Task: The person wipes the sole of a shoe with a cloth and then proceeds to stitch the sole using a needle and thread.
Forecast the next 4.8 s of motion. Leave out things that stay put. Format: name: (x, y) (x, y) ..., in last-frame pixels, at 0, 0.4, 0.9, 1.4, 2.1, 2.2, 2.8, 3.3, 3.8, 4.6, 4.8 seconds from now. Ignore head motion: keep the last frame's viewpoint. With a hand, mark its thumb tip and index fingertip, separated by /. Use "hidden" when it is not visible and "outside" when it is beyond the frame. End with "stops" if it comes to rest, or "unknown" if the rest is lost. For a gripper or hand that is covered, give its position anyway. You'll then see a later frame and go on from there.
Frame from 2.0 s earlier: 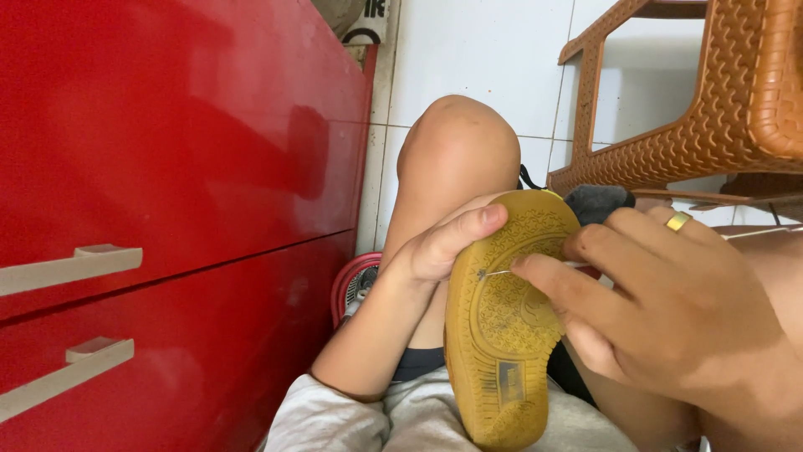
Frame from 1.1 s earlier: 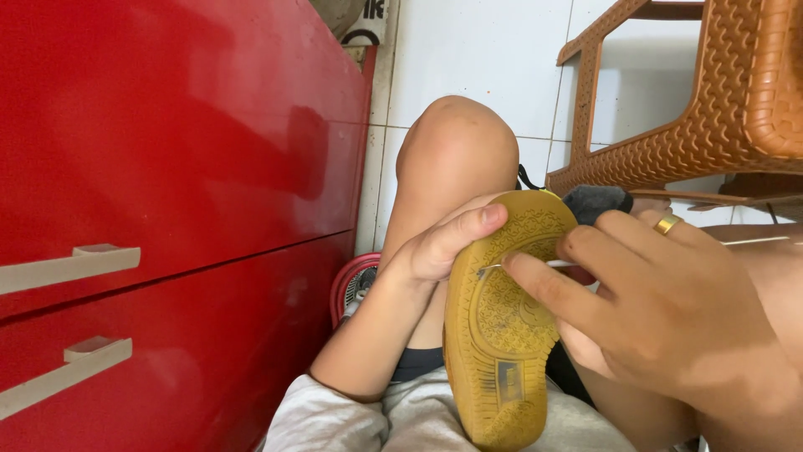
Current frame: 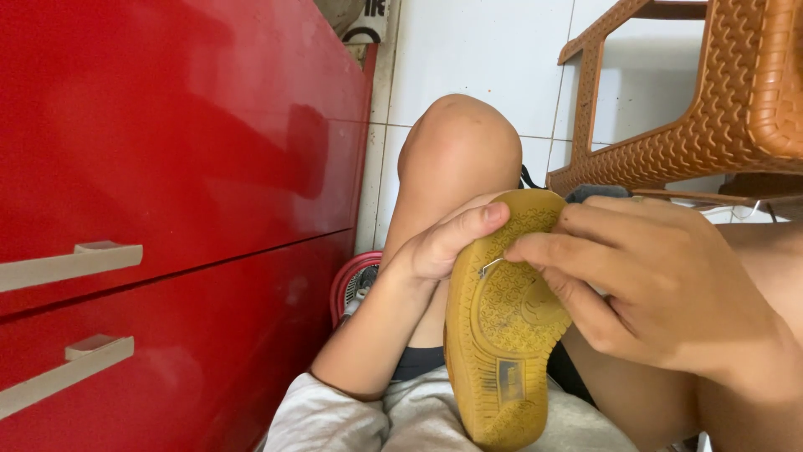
thin metal hook tool: (602, 249) (607, 241) (607, 244) (572, 254) (640, 235) (641, 233) (645, 209) (645, 208) (658, 212) (657, 206) (630, 202)
left hand: (501, 208)/(551, 224) (502, 207)/(549, 226) (503, 206)/(548, 230) (504, 207)/(554, 223) (515, 200)/(545, 228) (517, 202)/(539, 235) (517, 201)/(562, 215) (513, 202)/(552, 225) (517, 201)/(549, 225) (522, 201)/(555, 230) (524, 202)/(554, 231)
right hand: (552, 260)/(514, 252) (555, 248)/(524, 247) (550, 256)/(517, 253) (568, 269)/(519, 256) (516, 254)/(506, 259) (520, 245)/(506, 258) (504, 254)/(528, 243) (515, 257)/(522, 243) (510, 256)/(517, 257) (506, 250)/(526, 246) (507, 267)/(520, 264)

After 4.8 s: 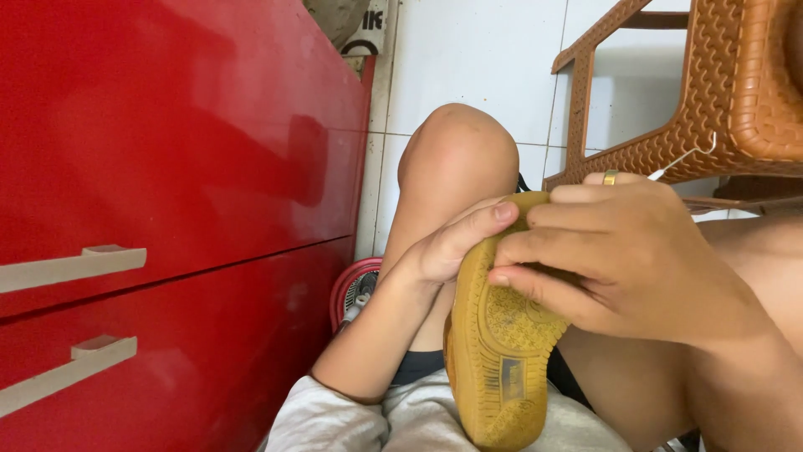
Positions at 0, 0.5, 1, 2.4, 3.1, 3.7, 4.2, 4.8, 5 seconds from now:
thin metal hook tool: (612, 203) (629, 198) (642, 196) (657, 209) (651, 203) (649, 199) (641, 198) (635, 196) (634, 195)
left hand: (514, 206)/(544, 234) (512, 203)/(570, 213) (510, 204)/(559, 225) (516, 204)/(562, 225) (513, 206)/(550, 229) (513, 205)/(555, 221) (511, 203)/(556, 223) (513, 204)/(543, 229) (511, 203)/(547, 229)
right hand: (497, 268)/(509, 265) (521, 244)/(520, 232) (530, 243)/(527, 226) (518, 261)/(514, 262) (519, 258)/(509, 258) (519, 262)/(511, 263) (525, 252)/(512, 258) (523, 259)/(507, 259) (507, 268)/(512, 268)

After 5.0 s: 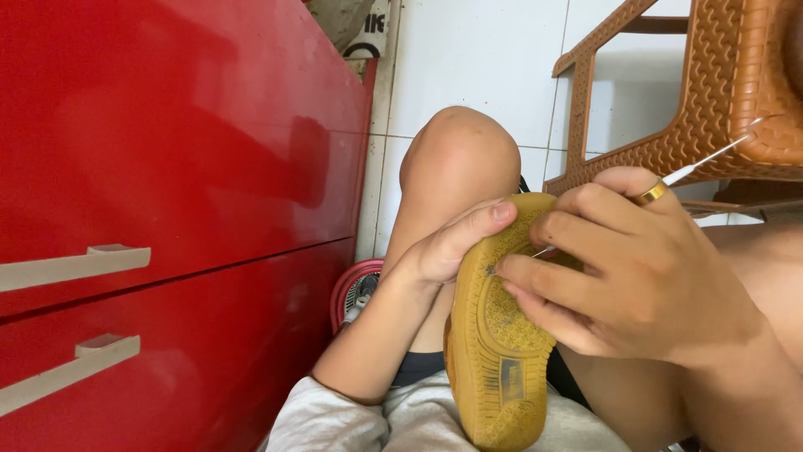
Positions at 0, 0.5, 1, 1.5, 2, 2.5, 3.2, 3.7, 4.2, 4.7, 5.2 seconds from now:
thin metal hook tool: (634, 198) (645, 204) (653, 208) (649, 207) (651, 208) (653, 212) (646, 207) (652, 206) (651, 207) (642, 215) (644, 217)
left hand: (512, 206)/(547, 231) (509, 206)/(549, 229) (510, 203)/(553, 225) (511, 204)/(554, 224) (508, 204)/(554, 217) (509, 205)/(547, 229) (509, 205)/(554, 222) (512, 204)/(553, 221) (509, 205)/(550, 225) (512, 206)/(554, 225) (516, 208)/(549, 232)
right hand: (508, 269)/(513, 270) (517, 260)/(517, 271) (519, 263)/(521, 272) (517, 261)/(520, 267) (519, 262)/(518, 270) (522, 259)/(518, 268) (514, 261)/(513, 268) (522, 261)/(517, 269) (516, 260)/(521, 268) (534, 255)/(511, 257) (538, 255)/(509, 259)

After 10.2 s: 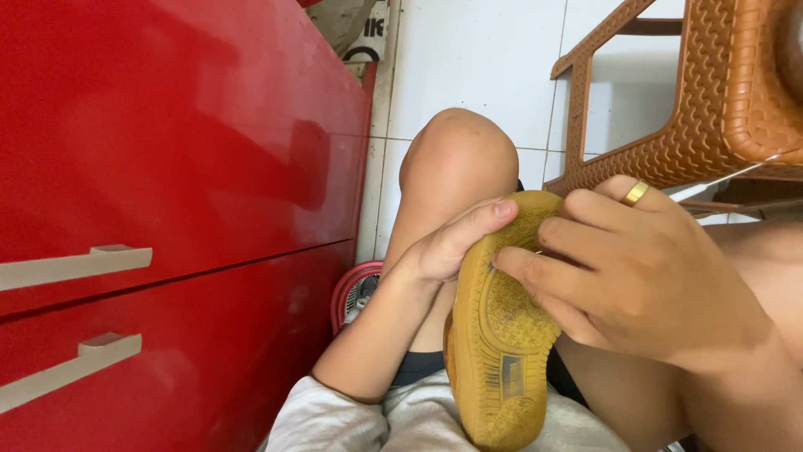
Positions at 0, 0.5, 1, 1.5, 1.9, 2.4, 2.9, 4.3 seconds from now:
thin metal hook tool: (641, 210) (641, 208) (644, 218) (629, 210) (625, 207) (620, 206) (623, 205) (629, 208)
left hand: (511, 204)/(554, 226) (511, 204)/(541, 232) (508, 204)/(548, 225) (509, 205)/(555, 220) (507, 205)/(550, 225) (507, 203)/(545, 220) (509, 206)/(537, 232) (512, 203)/(551, 223)
right hand: (527, 256)/(507, 254) (528, 234)/(506, 255) (495, 255)/(507, 251) (502, 259)/(517, 251) (496, 257)/(515, 253) (499, 261)/(517, 254) (501, 262)/(524, 266) (514, 253)/(514, 261)

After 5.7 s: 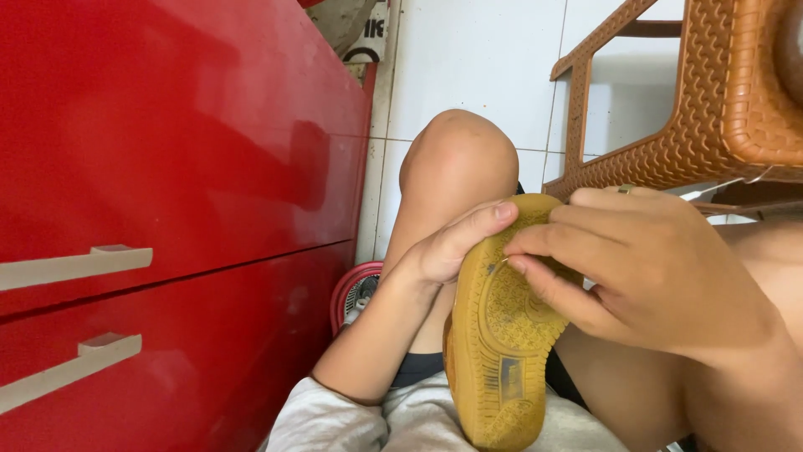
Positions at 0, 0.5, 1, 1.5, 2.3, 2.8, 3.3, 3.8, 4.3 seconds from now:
thin metal hook tool: (637, 216) (628, 210) (633, 211) (633, 215) (641, 227) (619, 218) stops
left hand: (511, 206)/(555, 225) (512, 204)/(548, 225) (512, 204)/(555, 225) (510, 204)/(550, 226) (514, 203)/(556, 226) (516, 201)/(540, 238) (513, 202)/(555, 227) stops
right hand: (519, 258)/(519, 255) (512, 259)/(513, 252) (510, 258)/(513, 253) (508, 260)/(508, 251) (501, 263)/(518, 258) (498, 264)/(514, 260) (508, 258)/(513, 255) stops

